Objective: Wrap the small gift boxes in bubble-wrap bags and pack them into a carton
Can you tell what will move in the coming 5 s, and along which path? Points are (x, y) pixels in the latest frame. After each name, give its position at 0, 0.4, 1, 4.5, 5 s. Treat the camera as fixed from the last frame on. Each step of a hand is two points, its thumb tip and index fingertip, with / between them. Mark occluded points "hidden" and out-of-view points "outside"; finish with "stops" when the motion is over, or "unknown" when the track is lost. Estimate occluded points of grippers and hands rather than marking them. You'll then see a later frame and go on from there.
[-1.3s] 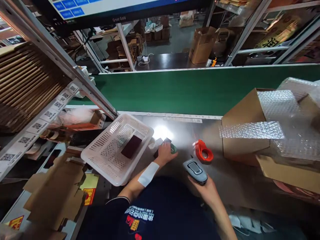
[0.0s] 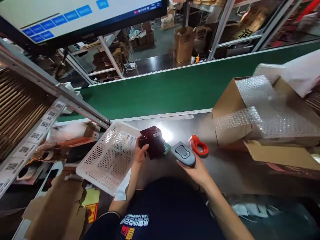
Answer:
gray handheld barcode scanner: (183, 154) (193, 157) (216, 161) stops
wide maroon gift box: (153, 142) (155, 146) (154, 154) hidden (172, 153)
left hand: (148, 144)/(143, 136) (155, 145)/(149, 140) (156, 165)/(149, 156) (160, 149)/(162, 146) (164, 153)/(159, 142)
right hand: (178, 160)/(179, 151) (189, 162)/(190, 156) (214, 165)/(223, 163) unknown

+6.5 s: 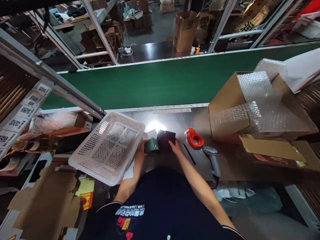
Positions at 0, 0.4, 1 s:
small green gift box: (158, 146) (158, 148) (166, 157)
right hand: (168, 140)/(170, 136) (165, 152)/(169, 140) (169, 163)/(170, 154)

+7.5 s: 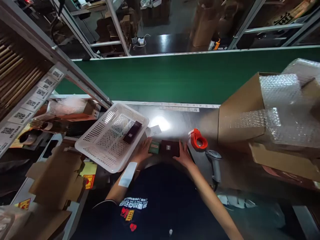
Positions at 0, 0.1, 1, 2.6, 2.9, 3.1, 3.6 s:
small green gift box: (154, 147) (156, 147) (159, 146) (158, 141) stops
white perforated plastic basket: (113, 137) (113, 137) (113, 137) hidden (118, 120) stops
left hand: (151, 154)/(153, 138) (151, 153)/(156, 140) (157, 153)/(161, 141) unknown
right hand: (174, 157)/(179, 139) (174, 157)/(179, 140) (174, 157)/(179, 140) (178, 158)/(177, 151) (173, 168)/(173, 162) (168, 159)/(168, 151) (173, 152)/(175, 136)

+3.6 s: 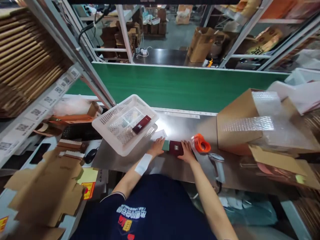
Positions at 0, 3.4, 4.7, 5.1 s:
small green gift box: (166, 145) (127, 139) stops
slim maroon gift box: (142, 124) (139, 126) (179, 160) (179, 160)
long bubble-wrap strip: hidden hidden (139, 210) (148, 198)
right hand: (179, 156)/(180, 141) (146, 125)/(143, 122) (198, 175)/(198, 167) (188, 169)/(186, 158)

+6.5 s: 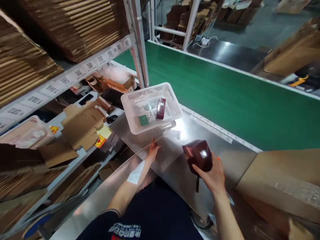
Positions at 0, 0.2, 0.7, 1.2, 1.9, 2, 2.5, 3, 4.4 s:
wide maroon gift box: (198, 156) (185, 146) (199, 140) stops
long bubble-wrap strip: (146, 162) (145, 167) (147, 161) (141, 166) (155, 166) (161, 161) (161, 152) (153, 158) (156, 152)
small white paper slip: (173, 135) (173, 135) (174, 137) (172, 138) (166, 110) stops
left hand: (159, 148)/(157, 139) (161, 158)/(161, 146) (159, 163)/(162, 153) (150, 161)/(154, 160) (157, 167)/(158, 157) (156, 175)/(158, 165) (161, 168)/(158, 157) (150, 159)/(148, 154) (147, 151)/(149, 148)
right hand: (193, 163)/(209, 152) (184, 151)/(197, 141) (179, 138)/(178, 134) (177, 139)/(176, 139) (179, 143)/(178, 144) (194, 133)/(193, 135) (187, 136)/(185, 138) (157, 157)/(156, 153) (165, 145)/(167, 137)

